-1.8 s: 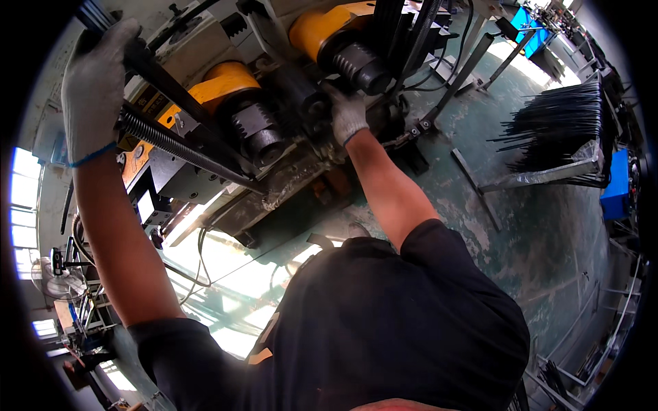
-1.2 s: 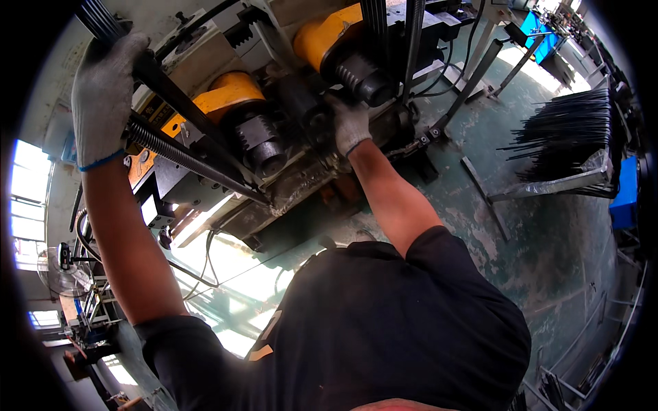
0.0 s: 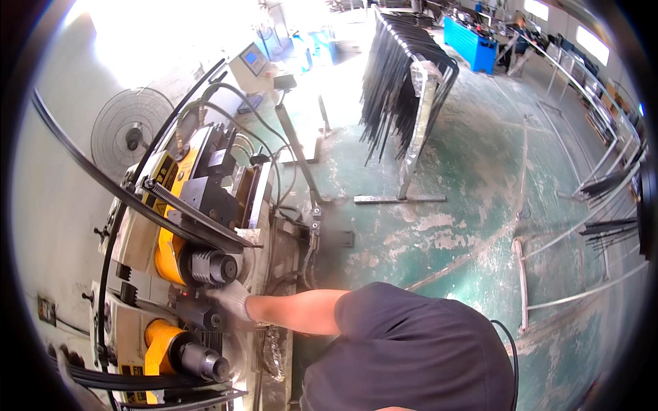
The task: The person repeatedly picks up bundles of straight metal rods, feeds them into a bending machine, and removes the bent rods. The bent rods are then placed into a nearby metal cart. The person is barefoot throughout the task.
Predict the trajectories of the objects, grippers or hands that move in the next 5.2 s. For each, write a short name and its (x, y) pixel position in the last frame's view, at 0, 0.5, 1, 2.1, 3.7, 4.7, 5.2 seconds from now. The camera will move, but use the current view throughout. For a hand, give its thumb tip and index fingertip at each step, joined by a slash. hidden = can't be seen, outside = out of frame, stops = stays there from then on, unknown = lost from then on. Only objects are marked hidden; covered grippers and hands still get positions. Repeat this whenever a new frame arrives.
bundle of black metal rods: (214, 313) (208, 317) (216, 319) (319, 375) hidden hidden hidden
left hand: (60, 348)/(59, 340) (82, 377)/(79, 364) (84, 356)/(81, 354) unknown
right hand: (210, 292)/(211, 286) (217, 297)/(218, 291) (225, 284)/(223, 285) (273, 307)/(261, 297) unknown

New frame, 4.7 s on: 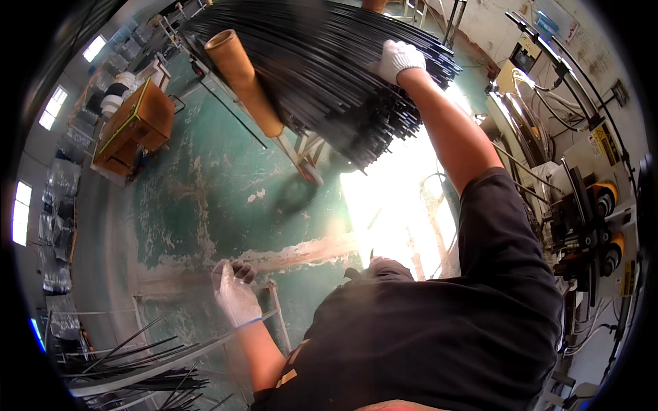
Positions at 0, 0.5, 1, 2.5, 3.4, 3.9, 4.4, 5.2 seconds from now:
bundle of black metal rods: hidden hidden hidden (543, 251) (587, 201) (583, 209) (581, 226) (581, 230)
left hand: (227, 265)/(227, 262) (325, 77)/(323, 71) (331, 67)/(329, 65) (507, 108)/(512, 112) (551, 99)/(553, 104) (552, 110)/(553, 116) (560, 132)/(560, 140) (557, 137)/(558, 142)
right hand: (372, 62)/(392, 48) (379, 49)/(392, 48) (392, 57)/(404, 52) (557, 365)/(559, 366) (596, 263)/(596, 259) (592, 262)/(592, 264) (591, 259)/(589, 258) (588, 251)/(586, 249)

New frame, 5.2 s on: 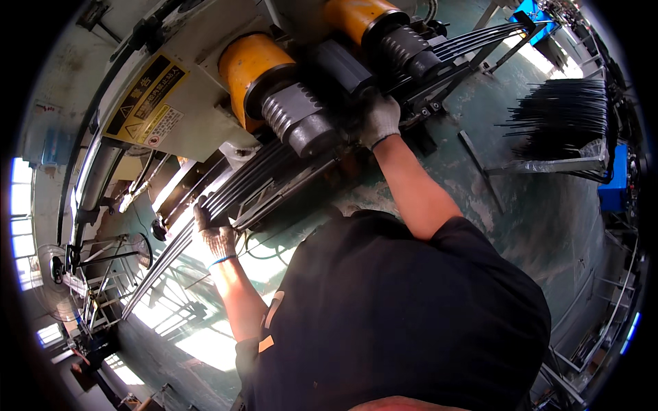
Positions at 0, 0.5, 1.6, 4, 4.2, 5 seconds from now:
bundle of black metal rods: (334, 121) (288, 152) (173, 245) (305, 139) (305, 139) (334, 105)
left hand: (193, 209)/(198, 199) (177, 228)/(180, 219) (131, 314)/(132, 305) (247, 256)/(247, 245) (234, 249)/(242, 241) (149, 254)/(152, 235)
right hand: (366, 88)/(360, 92) (406, 133)/(397, 123) (396, 201)/(390, 206) (388, 193)/(394, 198) (403, 201)/(407, 203) (376, 76)/(375, 73)

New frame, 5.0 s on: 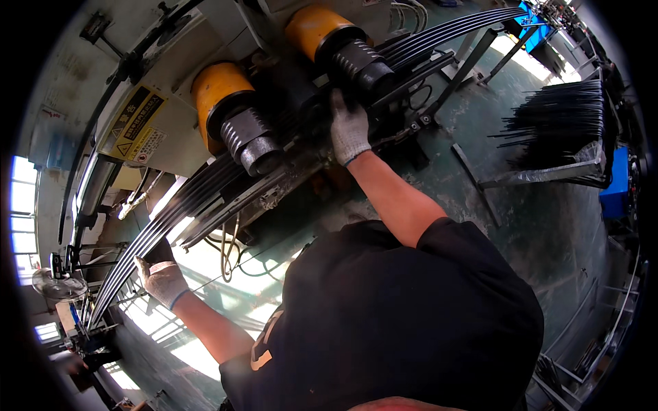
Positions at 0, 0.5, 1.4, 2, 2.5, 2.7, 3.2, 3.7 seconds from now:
bundle of black metal rods: (300, 123) (309, 129) (311, 129) (313, 129) (314, 130) (313, 133) (311, 125) (308, 124)
left hand: (136, 257)/(139, 240) (52, 218)/(59, 205) (107, 44)/(114, 36) (98, 49)/(113, 31) (74, 39)/(94, 17) (81, 56)/(90, 35) (97, 86)/(104, 75) (95, 124)/(97, 90)
right hand: (335, 93)/(340, 89) (320, 91)/(327, 85) (322, 91)/(325, 85) (322, 91)/(325, 86) (325, 90)/(322, 87) (323, 91)/(320, 88) (324, 106)/(319, 100) (321, 103)/(316, 100)

